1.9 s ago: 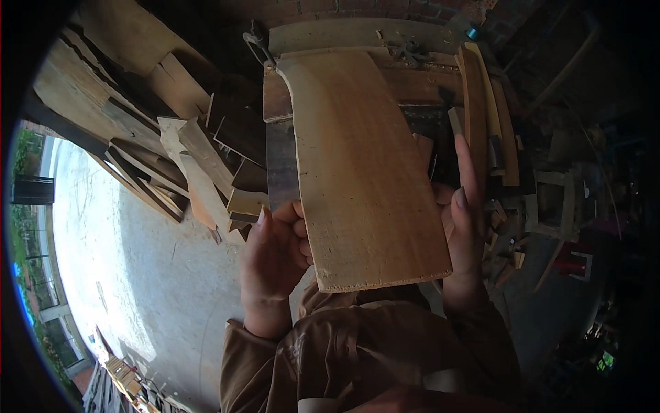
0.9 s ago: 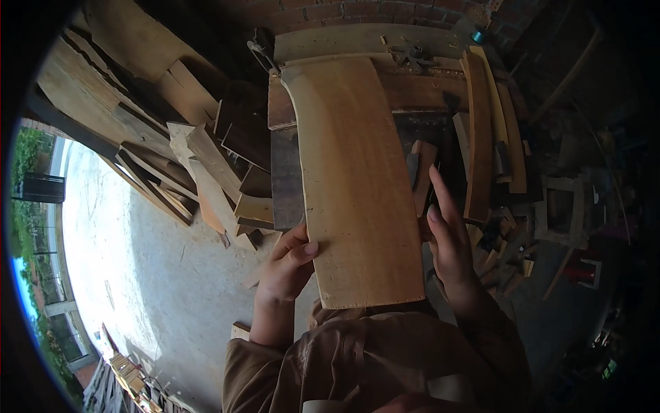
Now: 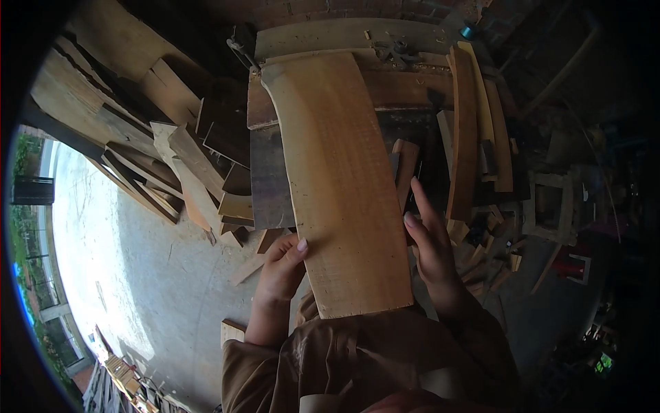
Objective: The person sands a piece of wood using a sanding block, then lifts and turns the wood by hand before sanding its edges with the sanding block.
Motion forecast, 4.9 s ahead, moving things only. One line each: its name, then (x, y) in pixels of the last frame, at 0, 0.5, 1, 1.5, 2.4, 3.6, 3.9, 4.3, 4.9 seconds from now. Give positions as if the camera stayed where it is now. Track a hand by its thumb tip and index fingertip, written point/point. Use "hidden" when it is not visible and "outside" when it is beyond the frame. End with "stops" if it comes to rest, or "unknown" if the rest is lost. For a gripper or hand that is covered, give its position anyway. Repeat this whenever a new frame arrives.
wide tapered wooden board with a pale wavy edge: (338, 165) (333, 148) (332, 90) (348, 91) (323, 93) (343, 137) (359, 149) (370, 125) (386, 136)
left hand: (299, 245)/(323, 236) (274, 210)/(266, 192) (245, 223)/(269, 149) (323, 267)/(297, 148) (232, 117)/(278, 99) (313, 161)/(329, 154) (345, 190)/(347, 173) (398, 190)/(379, 156) (392, 186)/(370, 166)
right hand: (414, 208)/(421, 174) (385, 211)/(369, 219) (433, 136)/(395, 148) (450, 123)/(405, 115) (397, 136)/(363, 140) (411, 191)/(393, 180) (426, 208)/(429, 185) (424, 209)/(420, 190) (405, 142)/(416, 153)

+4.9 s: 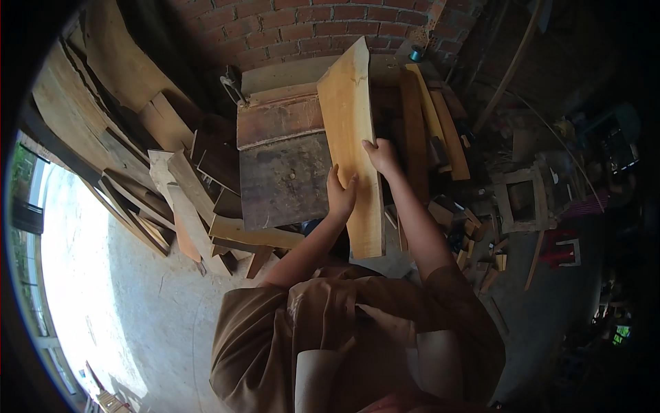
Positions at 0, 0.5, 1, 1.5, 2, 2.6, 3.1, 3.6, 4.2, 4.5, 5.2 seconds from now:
wide tapered wooden board with a pale wavy edge: (354, 155) (329, 167) (309, 173) (307, 175) (307, 175) (307, 164) stops
wooden sanding block with a grey top: (356, 158) (356, 158) (356, 158) (356, 158) (357, 153) (347, 152) (320, 129) (311, 49) (302, 103) (299, 148) (286, 160)
left hand: (354, 176)/(336, 165) (314, 193)/(319, 203) (292, 190)/(294, 204) (294, 195)/(292, 208) (295, 195)/(287, 213) (327, 205)/(303, 179) (348, 210)/(313, 184) (339, 123)/(307, 105) (339, 189)/(302, 169) (341, 228)/(301, 208) unknown
right hand: (361, 142)/(372, 151) (350, 161)/(352, 173) (323, 161)/(326, 170) (368, 172)/(378, 165) (358, 175)/(385, 161) (346, 178)/(364, 154) (317, 186)/(330, 155) (310, 108)/(321, 87) (306, 170)/(312, 141) (304, 206)/(310, 174) (303, 203)/(314, 172)

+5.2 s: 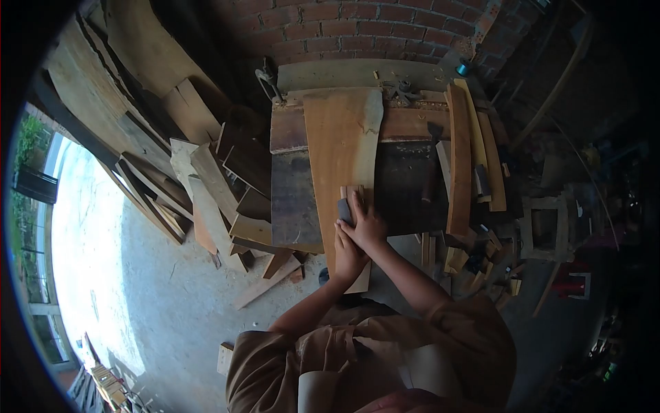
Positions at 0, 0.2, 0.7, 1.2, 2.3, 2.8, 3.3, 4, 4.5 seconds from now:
wooden sanding block with a grey top: (350, 208) (349, 209) (350, 171) (347, 89) (329, 102) (338, 215) (316, 95) (307, 105) (332, 206)
right hand: (340, 223)/(355, 191) (339, 222)/(354, 189) (339, 184)/(356, 154) (339, 98)/(352, 76) (323, 113)/(331, 90) (327, 229)/(338, 198) (307, 104)/(318, 82) (300, 115)/(310, 92) (323, 221)/(332, 191)

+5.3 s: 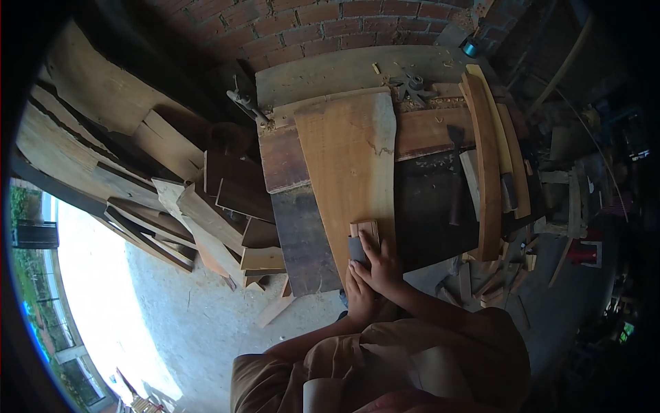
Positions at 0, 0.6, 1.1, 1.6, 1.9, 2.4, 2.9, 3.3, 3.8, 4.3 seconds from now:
wooden sanding block with a grey top: (362, 245) (340, 109) (373, 228) (353, 90) (382, 227) (382, 204) (381, 200) (379, 132) (379, 153) (383, 112)
left hand: (391, 288)/(351, 265) (369, 148)/(329, 120) (406, 271)/(367, 245) (381, 130)/(345, 99) (413, 273)/(377, 244) (414, 255)/(374, 220) (408, 249)/(374, 216) (405, 180)/(371, 144) (404, 200)/(370, 166) (412, 158)/(375, 123)
right hand: (352, 264)/(362, 232) (329, 120)/(342, 94) (365, 242)/(375, 206) (344, 101)/(355, 75) (377, 243)/(387, 208) (377, 220)/(386, 184) (376, 214)/(386, 180) (373, 144)/(384, 115) (372, 167)/(381, 137) (377, 124)/(387, 99)

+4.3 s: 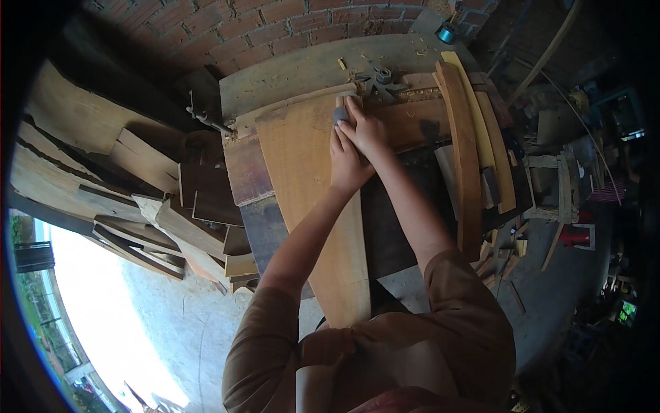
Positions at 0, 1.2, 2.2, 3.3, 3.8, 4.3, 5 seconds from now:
wooden sanding block with a grey top: (345, 113) (309, 112) (291, 168) (309, 259) (255, 120) (323, 258) (329, 247)
left hand: (379, 160)/(337, 126) (340, 157)/(297, 125) (335, 206)/(287, 184) (350, 293)/(303, 277) (294, 151)/(248, 133) (363, 286)/(316, 269) (371, 281)/(327, 261)
right hand: (340, 126)/(351, 98) (300, 125)/(310, 97) (288, 183)/(287, 152) (310, 275)/(307, 246) (251, 135)/(254, 108) (321, 268)/(322, 237) (330, 263)/(331, 234)

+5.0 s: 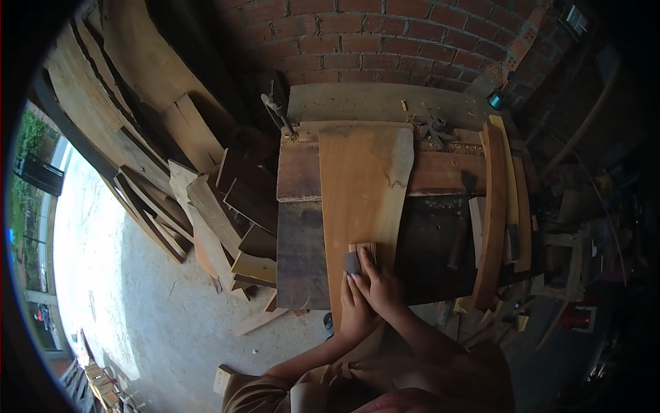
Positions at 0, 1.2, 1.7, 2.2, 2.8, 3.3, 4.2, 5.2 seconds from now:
wooden sanding block with a grey top: (358, 261) (375, 135) (370, 194) (376, 219) (389, 115) (392, 233) (399, 198) (382, 125)
left hand: (387, 306)/(352, 274) (393, 178)/(364, 141) (394, 246)/(363, 207) (392, 273)/(367, 234) (403, 154)/(379, 118) (403, 288)/(383, 246) (407, 251)/(392, 208) (395, 168)/(369, 130)
right hand: (354, 277)/(365, 248) (368, 142)/(377, 125) (368, 208)/(376, 184) (370, 237)/(385, 208) (382, 120)/(391, 105) (385, 249)/(402, 223) (391, 211)/(405, 189) (377, 131)/(384, 116)

